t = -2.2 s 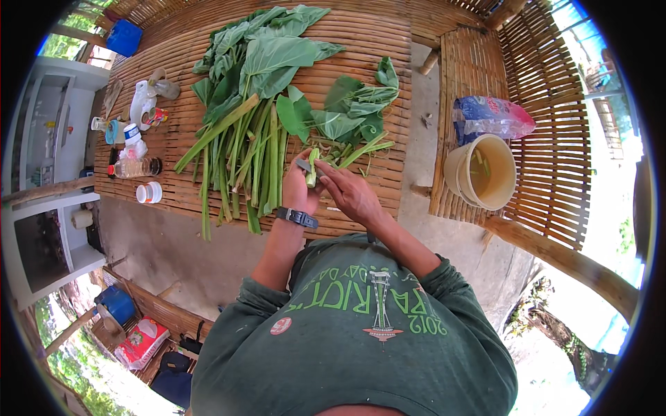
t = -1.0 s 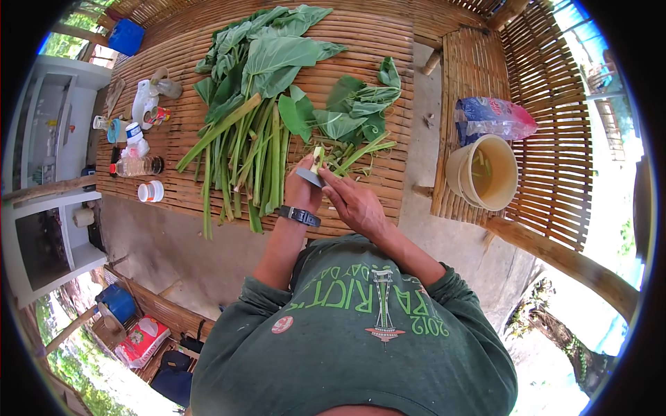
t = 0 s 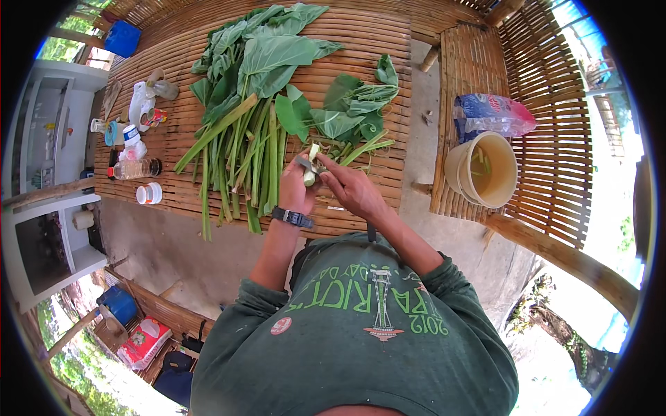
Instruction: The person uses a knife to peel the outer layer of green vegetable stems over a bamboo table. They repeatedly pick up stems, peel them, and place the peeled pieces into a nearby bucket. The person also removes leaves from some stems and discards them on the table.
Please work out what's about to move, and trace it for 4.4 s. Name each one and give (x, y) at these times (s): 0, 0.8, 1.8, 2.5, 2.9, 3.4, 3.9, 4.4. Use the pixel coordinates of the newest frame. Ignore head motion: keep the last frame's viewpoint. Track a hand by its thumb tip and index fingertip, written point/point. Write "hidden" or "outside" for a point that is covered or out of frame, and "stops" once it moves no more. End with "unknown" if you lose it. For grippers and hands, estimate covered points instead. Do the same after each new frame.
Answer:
kitchen knife: (314, 170) (315, 171) (327, 174) (359, 142) (340, 153) (345, 151) (357, 163) (391, 167)
short green stem piece: (311, 165) (312, 171) (310, 167) (313, 168) (318, 167) (321, 173) (309, 170) (342, 170)
left hand: (301, 156)/(311, 149) (303, 162)/(312, 156) (299, 160)/(308, 151) (306, 164)/(309, 148) (317, 169)/(316, 154) (314, 170)/(318, 160) (302, 164)/(308, 154) (346, 166)/(346, 156)
right hand: (324, 179)/(320, 153) (323, 180)/(321, 158) (335, 182)/(336, 164) (359, 147)/(355, 138) (327, 163)/(333, 156) (330, 155)/(328, 161) (349, 170)/(349, 168) (375, 174)/(373, 169)

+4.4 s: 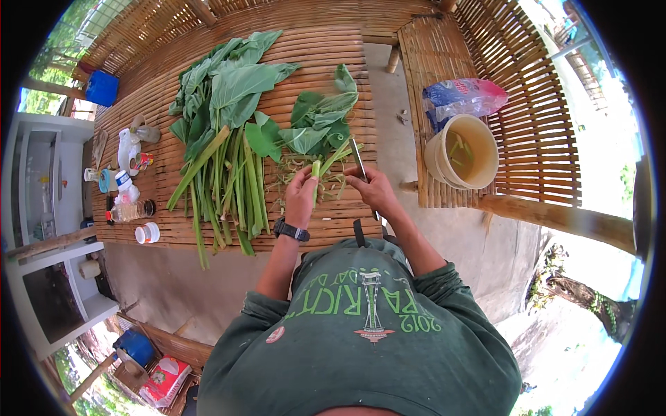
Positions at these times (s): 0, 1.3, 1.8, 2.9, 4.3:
kitchen knife: (361, 170) (365, 162) (394, 155) (325, 208) (311, 210)
short green stem piece: (314, 181) (344, 181) (347, 179) (318, 185) (304, 188)
left hand: (317, 177)/(317, 167) (343, 177)/(337, 169) (342, 172)/(343, 166) (305, 174)/(313, 169) (294, 180)/(301, 172)
right hand: (347, 179)/(345, 174) (355, 170)/(352, 175) (379, 159)/(379, 164) (333, 219)/(327, 195) (321, 218)/(311, 198)

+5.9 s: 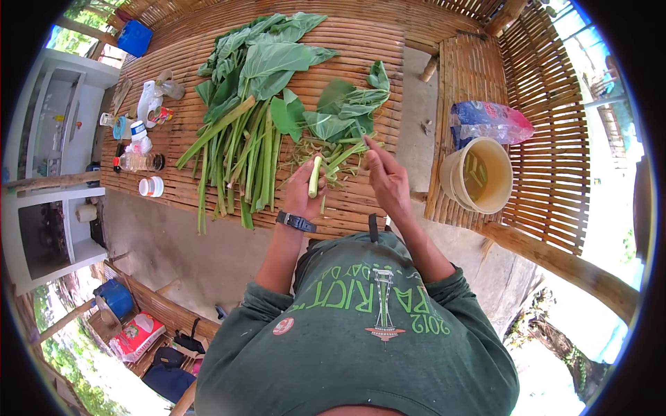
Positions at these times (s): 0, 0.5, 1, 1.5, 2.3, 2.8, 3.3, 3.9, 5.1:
kitchen knife: (367, 141) (318, 194) (344, 153) (319, 193) (344, 156) (319, 171) (378, 163) hidden (364, 171)
short green stem piece: (314, 177) (314, 174) (315, 178) (314, 173) (325, 166) (322, 158) (309, 155) (500, 177) hidden
left hand: (308, 162)/(319, 157) (307, 164)/(314, 155) (309, 163)/(321, 157) (305, 160)/(317, 153) (314, 164)/(312, 151) (319, 169)/(313, 158) (304, 165)/(298, 154) (437, 158)/(426, 130) (268, 133)/(264, 128)
right hand: (364, 158)/(360, 144) (326, 204)/(322, 179) (352, 167)/(348, 149) (328, 203)/(323, 176) (352, 168)/(354, 155) (328, 183)/(328, 160) (373, 161)/(368, 158) (353, 200)/(353, 195) (364, 177)/(367, 176)

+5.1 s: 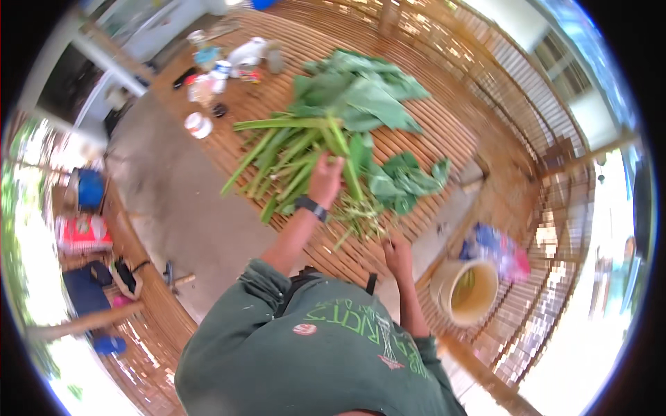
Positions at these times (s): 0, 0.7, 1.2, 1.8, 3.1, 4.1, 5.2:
kitchen knife: (387, 237) (399, 212) (361, 230) (365, 222) (338, 233) (362, 219) (399, 217)
long green stem: (344, 158) (322, 175) (352, 196) (352, 204) (348, 203) (327, 196) (330, 197)
long green stem: hidden (388, 216) (368, 228) stops
left hand: (343, 160)/(340, 154) (321, 175)/(325, 169) (350, 183)/(359, 189) (351, 194)/(361, 199) (345, 191)/(350, 205) (327, 183)/(333, 191) (332, 183)/(342, 192)
right hand: (385, 242)/(387, 243) (386, 209)/(392, 211) (362, 241)/(370, 224) (373, 233)/(373, 219) (338, 245)/(349, 225) (366, 230)/(373, 221) (397, 220)/(405, 212)

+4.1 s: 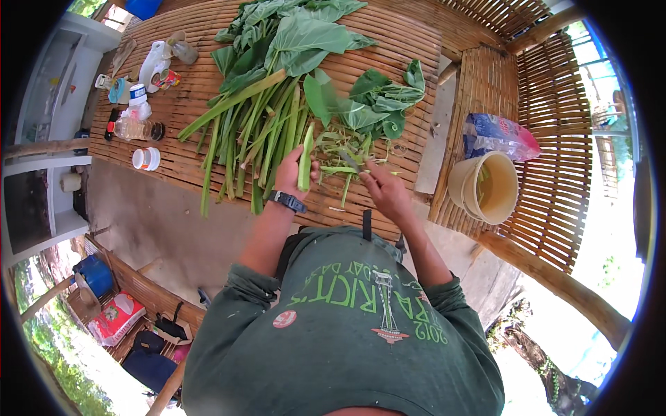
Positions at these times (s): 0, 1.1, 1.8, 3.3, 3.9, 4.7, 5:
kitchen knife: (355, 165) (394, 146) (326, 185) (329, 180) (333, 161) (335, 135) (389, 128)
long green stem: (306, 158) (310, 157) (322, 149) (325, 151) (331, 158) (331, 164) (327, 165)
left hand: (299, 144)/(309, 149) (303, 142)/(320, 145) (316, 142)/(328, 140) (315, 143)/(325, 141) (321, 147)/(331, 140) (323, 152)/(331, 144) (320, 157)/(331, 148)
right hand: (365, 175)/(367, 161) (394, 152)/(397, 137) (336, 196)/(334, 173) (339, 191)/(339, 165) (343, 173)/(343, 148) (347, 151)/(343, 129) (388, 125)/(385, 113)

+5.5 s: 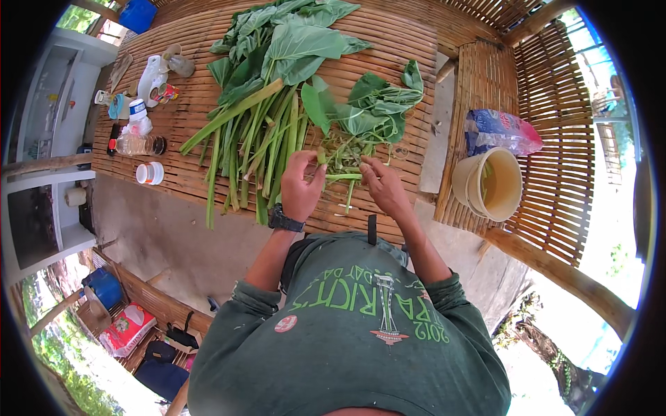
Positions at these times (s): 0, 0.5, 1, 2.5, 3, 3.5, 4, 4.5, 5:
kitchen knife: (364, 159) (339, 165) (371, 166) (398, 181) (495, 182) (503, 189) (489, 216) (485, 224) (466, 214)
long green stem: (321, 158) (325, 161) (305, 152) (354, 174) (496, 175) (491, 181) (507, 193) hidden hidden
curled green taro leaf: (395, 99) (395, 99) (395, 99) (395, 99) (395, 99) (395, 99) (395, 99) (395, 99) (415, 80)
left hand: (323, 166)/(320, 154) (320, 166)/(318, 155) (310, 158)/(307, 146) (359, 178)/(357, 163) (486, 186)/(486, 173) (486, 188)/(487, 177) (498, 195)/(498, 187) (454, 147)/(452, 132) (413, 89)/(407, 79)
right hand: (362, 169)/(363, 159) (349, 178)/(344, 156) (374, 159)/(360, 159) (405, 189)/(394, 176) (497, 192)/(497, 178) (506, 195)/(500, 190) (501, 197)/(494, 197) (489, 216)/(480, 223) (465, 207)/(458, 212)

